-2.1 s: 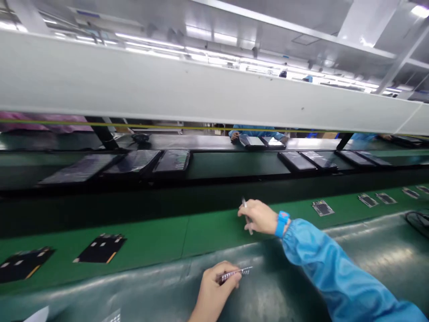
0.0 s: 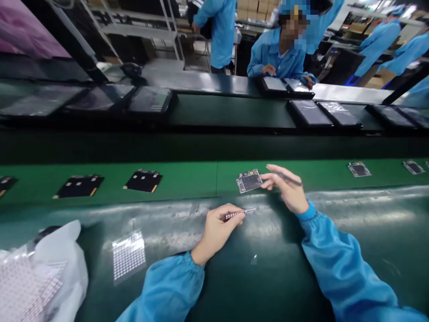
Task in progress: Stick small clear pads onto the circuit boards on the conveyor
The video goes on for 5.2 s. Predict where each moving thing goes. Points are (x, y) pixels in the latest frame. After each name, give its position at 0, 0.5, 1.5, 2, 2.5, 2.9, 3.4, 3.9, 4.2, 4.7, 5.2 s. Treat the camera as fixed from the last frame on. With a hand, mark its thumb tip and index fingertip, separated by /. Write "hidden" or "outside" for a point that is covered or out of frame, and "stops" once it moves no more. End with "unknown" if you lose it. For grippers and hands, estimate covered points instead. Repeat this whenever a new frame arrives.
metal tweezers: (284, 176) (275, 199) (269, 197) (278, 165) (281, 165) (285, 168) (289, 167) (294, 168) (298, 169) (301, 168) (307, 170)
black circuit board: (249, 181) (303, 183) stops
right hand: (270, 176)/(264, 170) (257, 208)/(257, 205) (253, 206)/(256, 206) (265, 170)/(271, 168) (268, 170)/(273, 170) (271, 171)/(276, 171) (275, 171)/(280, 171) (280, 170)/(286, 172) (283, 170)/(288, 171) (287, 170)/(292, 171) (292, 169)/(297, 172)

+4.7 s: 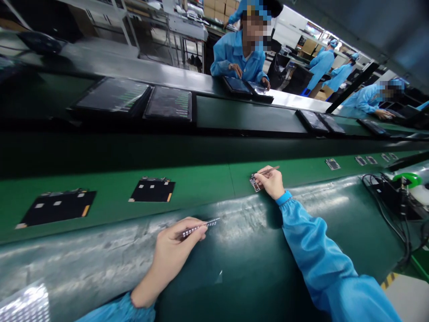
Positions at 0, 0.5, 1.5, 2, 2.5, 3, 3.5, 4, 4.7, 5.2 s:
metal tweezers: (267, 171) (272, 172) (275, 171) (205, 198) (174, 186) (166, 161) (226, 189) (235, 204) stops
narrow strip of clear pads: (200, 228) (201, 228) (200, 230) (184, 253) (176, 257) (171, 257) (183, 243) (204, 226) stops
black circuit board: (153, 190) (153, 190) (153, 190) (181, 192) (186, 186) (214, 180) stops
black circuit board: (58, 207) (58, 207) (58, 207) (58, 207) (58, 207) (155, 183) (167, 190) stops
left hand: (204, 227)/(207, 230) (204, 227)/(206, 230) (206, 230)/(207, 232) (190, 251)/(192, 253) (181, 257)/(184, 259) (177, 258)/(179, 260) (187, 244)/(189, 245) (214, 224)/(215, 230) stops
right hand: (254, 173)/(259, 174) (259, 173)/(263, 175) (263, 172)/(265, 174) (198, 200)/(195, 185) (168, 199)/(162, 179) (159, 187)/(144, 165) (216, 177)/(212, 198) (214, 222)/(219, 216) stops

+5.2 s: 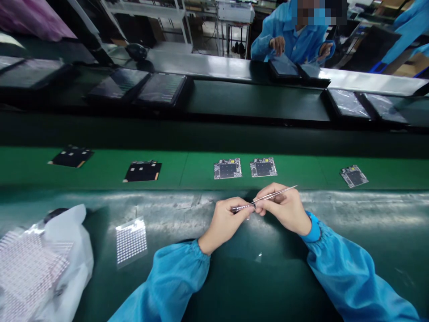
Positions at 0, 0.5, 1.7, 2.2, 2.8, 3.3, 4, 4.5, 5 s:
metal tweezers: (275, 194) (288, 176) (289, 154) (292, 156) (283, 172) (283, 185) (270, 194) (279, 180) (291, 157)
right hand: (256, 204)/(258, 202) (270, 179)/(274, 180) (273, 156)/(279, 157) (279, 157)/(284, 158) (291, 170)/(280, 163) (281, 180)/(273, 186) (260, 201)/(259, 198) (272, 181)/(272, 179) (281, 156)/(284, 157)

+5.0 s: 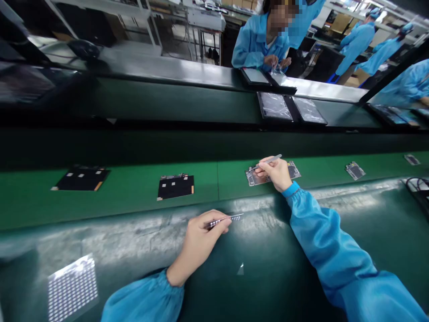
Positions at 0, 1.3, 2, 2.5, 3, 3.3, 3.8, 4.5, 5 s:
metal tweezers: (267, 163) (264, 189) (252, 211) (224, 186) (204, 168) (156, 182) (162, 173) (255, 196) (249, 200)
narrow strip of clear pads: (225, 220) (227, 219) (229, 216) (237, 222) (240, 226) (219, 244) (204, 243) (228, 217) (225, 217)
black circuit board: (176, 186) (176, 186) (176, 186) (208, 186) (203, 178) (209, 178) (219, 178) (241, 177) (241, 177)
black circuit board: (82, 178) (82, 178) (82, 178) (82, 178) (82, 178) (119, 181) (140, 183) (176, 189) (176, 189)
left hand: (228, 220)/(230, 225) (228, 221)/(230, 224) (227, 220)/(231, 217) (228, 223)/(233, 224) (231, 226)/(236, 228) (210, 243)/(216, 245) (194, 245)/(200, 245) (221, 217)/(225, 220) (221, 218)/(225, 222)
right hand: (257, 163)/(260, 163) (253, 195)/(247, 184) (240, 215)/(239, 216) (223, 190)/(216, 175) (198, 179)/(190, 159) (153, 191)/(153, 170) (161, 185)/(157, 165) (237, 209)/(239, 204) (230, 209)/(233, 212)

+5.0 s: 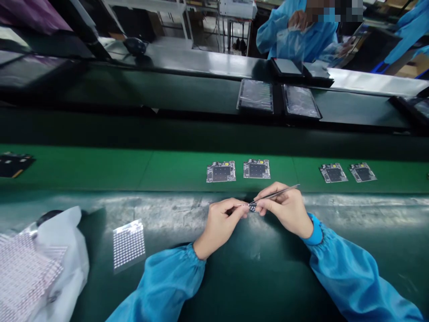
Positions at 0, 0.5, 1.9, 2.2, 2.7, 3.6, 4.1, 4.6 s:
metal tweezers: (276, 193) (284, 164) (283, 156) (269, 187) (270, 190) (270, 156) (274, 157) (281, 159)
right hand: (257, 200)/(259, 203) (265, 169)/(269, 171) (270, 158)/(276, 158) (255, 194)/(260, 192) (252, 201)/(257, 199) (257, 160)/(262, 160) (262, 162)/(266, 162) (267, 162)/(272, 162)

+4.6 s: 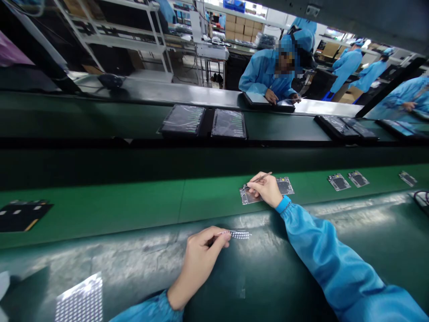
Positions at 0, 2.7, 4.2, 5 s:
metal tweezers: (259, 179) (271, 212) (269, 219) (273, 216)
narrow strip of clear pads: (237, 235) (240, 218) (246, 231) (245, 226)
left hand: (227, 233)/(229, 241) (244, 224)/(226, 221) (239, 234)/(237, 231) (237, 231)/(230, 225)
right hand: (247, 183)/(251, 183) (265, 207)/(273, 213) (273, 214)/(274, 221) (270, 209)/(272, 214)

